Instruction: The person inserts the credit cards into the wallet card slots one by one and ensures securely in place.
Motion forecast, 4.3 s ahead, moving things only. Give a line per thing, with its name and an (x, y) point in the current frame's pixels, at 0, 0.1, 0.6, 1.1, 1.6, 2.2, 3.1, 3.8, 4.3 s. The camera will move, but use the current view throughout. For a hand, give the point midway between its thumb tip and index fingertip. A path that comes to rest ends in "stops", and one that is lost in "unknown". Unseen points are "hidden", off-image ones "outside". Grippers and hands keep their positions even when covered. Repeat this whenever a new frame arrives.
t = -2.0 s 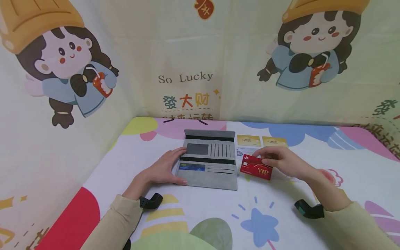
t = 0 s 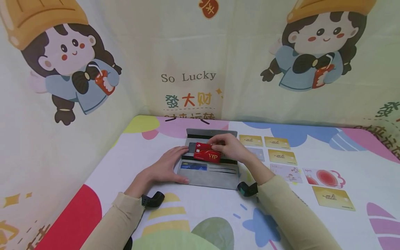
red VIP card: (208, 153) (205, 153) (198, 154) (196, 155) (195, 156) (196, 157) (194, 161) stops
right hand: (209, 146) (207, 145) (200, 147) (197, 149) (196, 150) (196, 152) (195, 160) stops

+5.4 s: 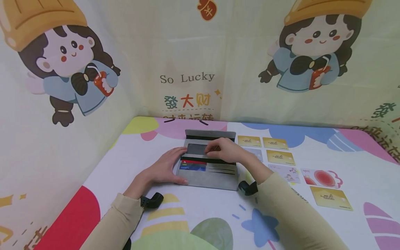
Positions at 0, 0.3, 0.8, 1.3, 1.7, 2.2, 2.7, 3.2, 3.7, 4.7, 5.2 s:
pale lavender card: (285, 174) (285, 174) (285, 174) (285, 174) (285, 174) (285, 174) (285, 173) (285, 174) (287, 176) (272, 166) (260, 163)
right hand: (206, 155) (220, 152) (250, 154) (273, 160) (279, 166) (282, 173) (282, 176) (282, 172) (285, 169) (274, 159) (262, 157)

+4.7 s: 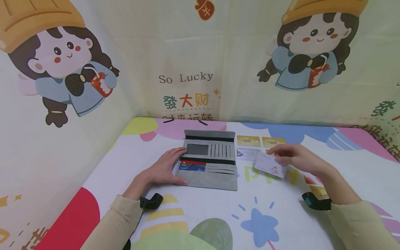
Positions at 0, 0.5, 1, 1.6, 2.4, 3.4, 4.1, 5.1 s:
pale lavender card: (270, 165) (258, 162) (238, 159) (226, 161) (221, 166) (221, 168) stops
right hand: (273, 159) (261, 156) (240, 153) (227, 154) (221, 161) (221, 168) stops

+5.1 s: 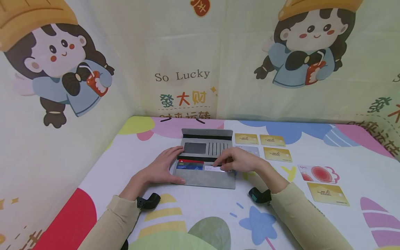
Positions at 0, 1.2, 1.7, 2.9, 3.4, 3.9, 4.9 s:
right hand: (217, 169) (216, 170) (219, 164) (264, 159) (280, 162) (297, 167) (322, 183)

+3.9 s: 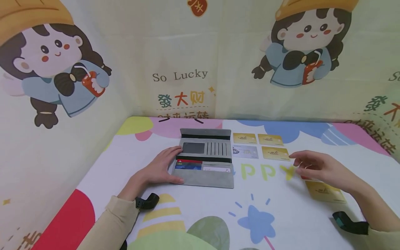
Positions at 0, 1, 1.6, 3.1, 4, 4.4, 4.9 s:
gold card: (325, 192) (325, 192) (327, 192) (303, 177) (263, 163) (257, 160) (249, 156)
right hand: (295, 166) (320, 182) (322, 191) (303, 168) (265, 155) (257, 152) (249, 148)

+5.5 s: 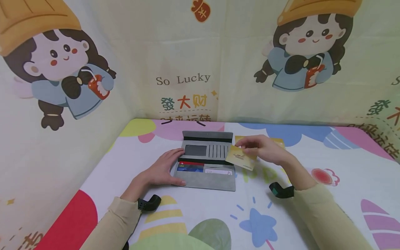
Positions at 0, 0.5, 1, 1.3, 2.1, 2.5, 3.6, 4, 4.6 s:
gold card: (241, 158) (231, 157) (224, 157) (220, 158) (219, 162) stops
right hand: (241, 150) (231, 148) (223, 149) (218, 150) (216, 155) (216, 156) (217, 159) stops

